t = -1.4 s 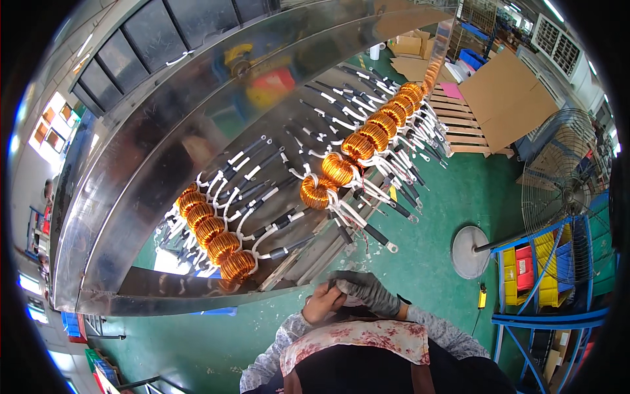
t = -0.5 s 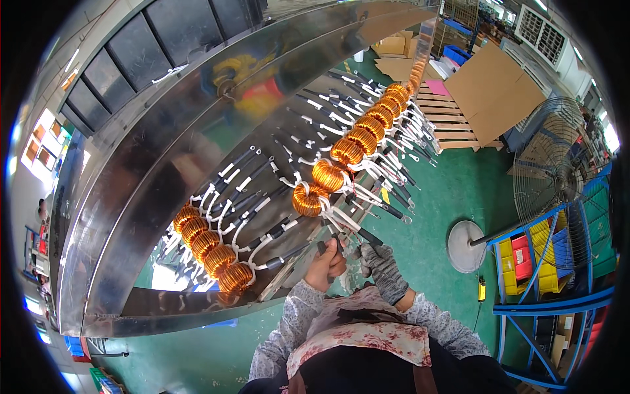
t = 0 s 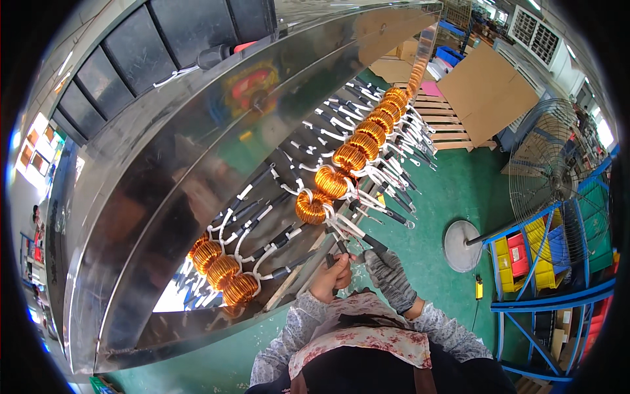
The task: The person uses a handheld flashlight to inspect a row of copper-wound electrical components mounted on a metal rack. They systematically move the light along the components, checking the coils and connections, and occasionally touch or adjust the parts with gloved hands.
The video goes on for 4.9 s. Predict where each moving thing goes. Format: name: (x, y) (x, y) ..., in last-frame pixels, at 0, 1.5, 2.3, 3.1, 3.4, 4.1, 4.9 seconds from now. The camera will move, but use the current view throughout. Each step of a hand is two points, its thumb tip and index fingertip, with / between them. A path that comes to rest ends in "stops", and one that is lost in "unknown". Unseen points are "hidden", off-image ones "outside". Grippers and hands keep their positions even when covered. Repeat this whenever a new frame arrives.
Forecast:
bunch of black heat-shrink sleeves: (331, 260) (331, 280) (364, 279) (365, 280) (363, 285) (369, 274) (390, 296)
left hand: (344, 256)/(352, 260) (344, 278)/(349, 284) (377, 274)/(387, 270) (379, 276)/(379, 265) (380, 279)/(388, 271) (383, 271)/(386, 275) (405, 299)/(405, 287)
right hand: (370, 264)/(363, 256) (358, 262)/(346, 266) (398, 243)/(390, 244) (363, 223)/(358, 223) (364, 216)/(361, 229) (386, 233)/(376, 243) (405, 223)/(392, 234)

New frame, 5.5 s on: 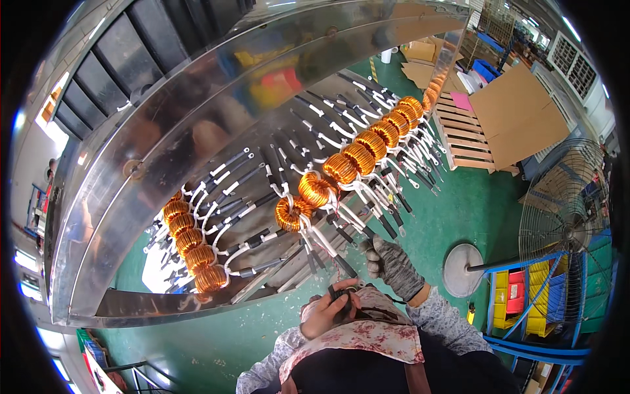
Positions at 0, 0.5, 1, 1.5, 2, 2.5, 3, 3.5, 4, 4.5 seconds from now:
bunch of black heat-shrink sleeves: (341, 301) (337, 301) (340, 302) (330, 298) (326, 292) (331, 270) (362, 218) (350, 209) stops
black heat-shrink sleeve: (365, 246) (363, 248) (360, 244) (343, 233) (344, 236) (346, 231) hidden hidden hidden hidden
left hand: (346, 296)/(356, 282) (341, 297)/(350, 288) (345, 297)/(356, 292) (335, 296)/(344, 295) (333, 295)/(342, 286) (344, 273)/(352, 266) (375, 217)/(384, 207) (339, 209)/(361, 196) stops
right hand: (376, 240)/(367, 250) (373, 243)/(366, 255) (372, 234)/(364, 249) (359, 226)/(355, 238) (365, 222)/(356, 240) (388, 248)/(371, 242) (386, 223)/(377, 236) (385, 222)/(374, 233) (375, 216)/(368, 224) (381, 224)/(373, 227)

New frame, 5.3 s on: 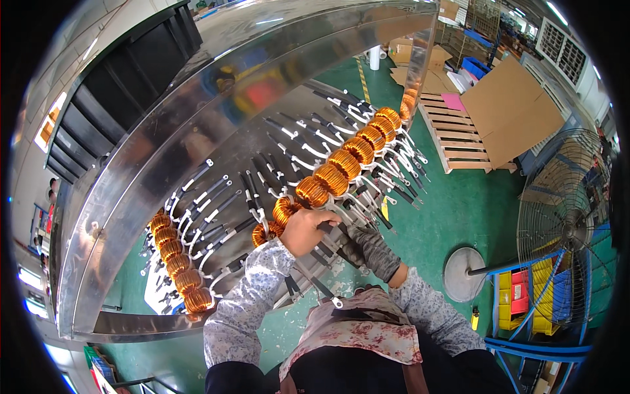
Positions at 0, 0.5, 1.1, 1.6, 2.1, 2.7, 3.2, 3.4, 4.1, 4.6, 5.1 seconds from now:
bunch of black heat-shrink sleeves: (325, 228) (343, 239) (337, 219) (330, 213) (333, 214) (336, 214) (337, 216) (333, 216) (352, 211) hidden hidden
black heat-shrink sleeve: hidden hidden (372, 254) (360, 244) (346, 235) (352, 237) (352, 234) (351, 231) hidden hidden hidden
left hand: (320, 229)/(337, 218) (340, 245)/(354, 236) (345, 223)/(344, 215) (348, 216)/(341, 214) (347, 214)/(340, 214) (353, 213)/(343, 212) (354, 215)/(344, 214) (348, 213)/(341, 212) (363, 209)/(365, 216) (360, 207)/(365, 202) (342, 215)/(355, 213)
right hand: (351, 228)/(344, 240) (347, 251)/(345, 234) (385, 237)/(374, 244) (368, 237)/(361, 248) (352, 219)/(345, 231) (358, 242)/(354, 243) (353, 237)/(351, 238) (353, 225)/(351, 237) (369, 221)/(368, 207) (411, 210)/(399, 208) (384, 234)/(373, 243)

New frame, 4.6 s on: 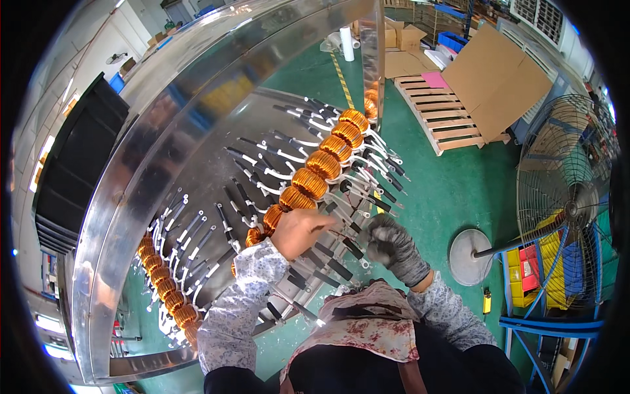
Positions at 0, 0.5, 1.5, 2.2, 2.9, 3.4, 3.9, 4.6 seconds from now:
bunch of black heat-shrink sleeves: hidden hidden (311, 225) (319, 224) (325, 223) (328, 219) (327, 220) (330, 224)
left hand: (330, 227)/(335, 221) (316, 236)/(329, 231) (316, 214)/(328, 219) (336, 220)/(336, 216) (335, 226)/(333, 223) (338, 223)/(334, 220) (338, 220)/(333, 219) (337, 199)/(353, 202)
right hand: (381, 227)/(369, 225) (362, 249)/(352, 259) (349, 235)/(341, 246) (366, 218)/(357, 220) (370, 242)/(366, 233) (360, 246)/(362, 236) (343, 234)/(348, 219) (352, 230)/(357, 214)

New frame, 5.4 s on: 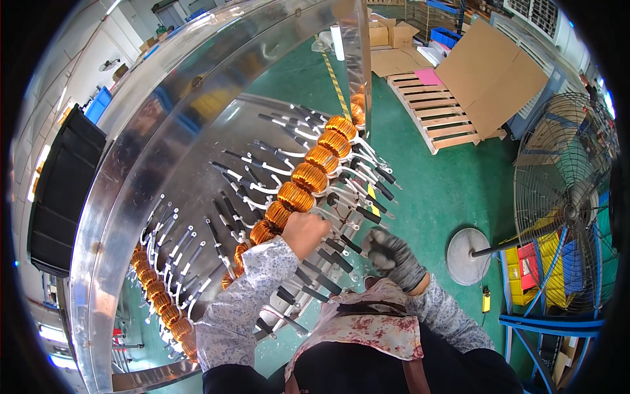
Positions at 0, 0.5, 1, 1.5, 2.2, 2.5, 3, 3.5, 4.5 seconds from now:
left hand: (322, 233)/(322, 230) (326, 228)/(327, 225) (326, 228)/(329, 225) (327, 229)/(328, 226) (326, 216)/(334, 210) (319, 199)/(343, 202) (331, 226)/(332, 219) stops
right hand: (380, 235)/(370, 241) (357, 239)/(348, 247) (357, 237)/(351, 253) (347, 232)/(343, 246) (341, 238)/(341, 242) (334, 236)/(340, 216) (378, 230)/(367, 230) (364, 230)/(353, 243) (339, 230)/(343, 226)

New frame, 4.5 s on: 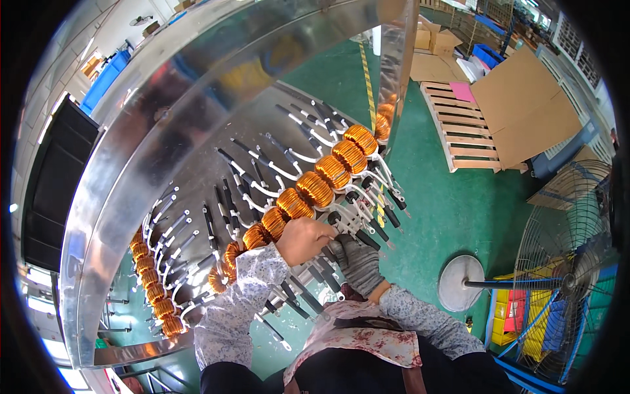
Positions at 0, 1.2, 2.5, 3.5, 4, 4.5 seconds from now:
bunch of black heat-shrink sleeves: hidden (323, 230) hidden (337, 228) hidden hidden
black heat-shrink sleeve: hidden hidden hidden hidden (351, 231) (369, 247)
left hand: (328, 239)/(331, 234) (343, 234)/(348, 236) (335, 226)/(341, 222) (333, 193)/(360, 201) (340, 220)/(345, 213) (343, 223)/(344, 215)
right hand: (336, 246)/(341, 242) (386, 240)/(383, 233) (363, 245)/(351, 256) (350, 235)/(355, 220) (366, 223)/(357, 219) (376, 233)/(368, 231)

